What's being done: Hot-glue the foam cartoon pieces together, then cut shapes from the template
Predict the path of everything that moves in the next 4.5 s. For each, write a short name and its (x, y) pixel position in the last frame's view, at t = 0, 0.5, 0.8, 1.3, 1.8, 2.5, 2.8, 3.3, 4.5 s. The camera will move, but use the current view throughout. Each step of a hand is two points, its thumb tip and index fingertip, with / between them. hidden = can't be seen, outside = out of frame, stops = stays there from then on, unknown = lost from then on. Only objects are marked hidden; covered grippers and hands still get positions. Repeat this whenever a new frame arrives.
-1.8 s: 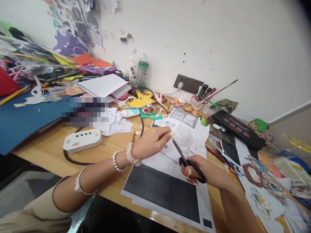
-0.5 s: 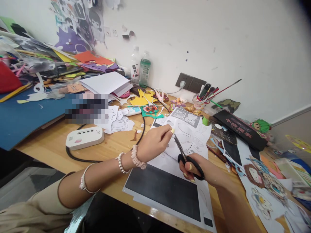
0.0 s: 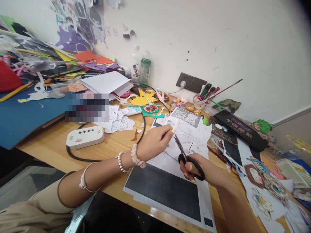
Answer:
black-handled scissors: (184, 156) (184, 156) (184, 156) (183, 155) (182, 154) (180, 154) (180, 154) stops
small white paper template piece with gray printed shapes: (182, 133) (182, 133) (181, 133) (181, 132) (180, 130) (178, 127) stops
right hand: (183, 162)/(188, 176) (183, 163)/(188, 177) (183, 163)/(188, 177) (183, 161)/(187, 175) (181, 160)/(185, 175) (180, 159)/(179, 173) (180, 159)/(180, 174) (179, 158)/(176, 173) (181, 158)/(177, 172)

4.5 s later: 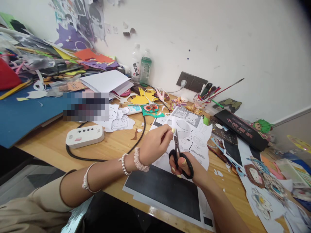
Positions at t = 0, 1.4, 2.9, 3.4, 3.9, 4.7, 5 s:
right hand: (181, 158)/(177, 172) (179, 158)/(170, 171) stops

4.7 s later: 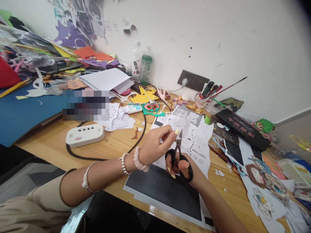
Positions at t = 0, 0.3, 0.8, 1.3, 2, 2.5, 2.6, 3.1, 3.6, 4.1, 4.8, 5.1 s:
left hand: (177, 132)/(170, 143) (177, 132)/(170, 144) (176, 133)/(170, 144) (177, 134)/(171, 145) (177, 133)/(169, 144) (177, 134)/(171, 144) (176, 133)/(171, 144) (177, 135)/(172, 145) (177, 135)/(173, 145) (177, 135)/(173, 148) (178, 136)/(172, 149) (179, 137)/(170, 151)

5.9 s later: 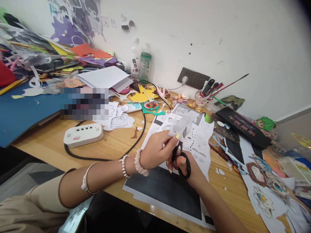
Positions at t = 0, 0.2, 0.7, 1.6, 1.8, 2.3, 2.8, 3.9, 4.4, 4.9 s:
left hand: (178, 137)/(174, 151) (179, 137)/(175, 151) (177, 129)/(170, 142) (177, 132)/(169, 144) (177, 131)/(170, 143) (177, 132)/(169, 144) (177, 134)/(169, 144) (179, 136)/(172, 146) (179, 136)/(172, 148) (180, 136)/(175, 144)

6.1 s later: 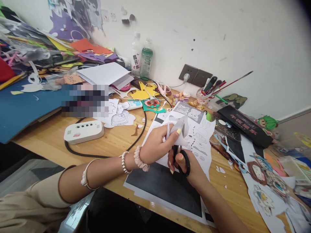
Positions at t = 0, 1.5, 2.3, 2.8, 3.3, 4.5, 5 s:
left hand: (180, 131)/(176, 141) (181, 128)/(175, 136) stops

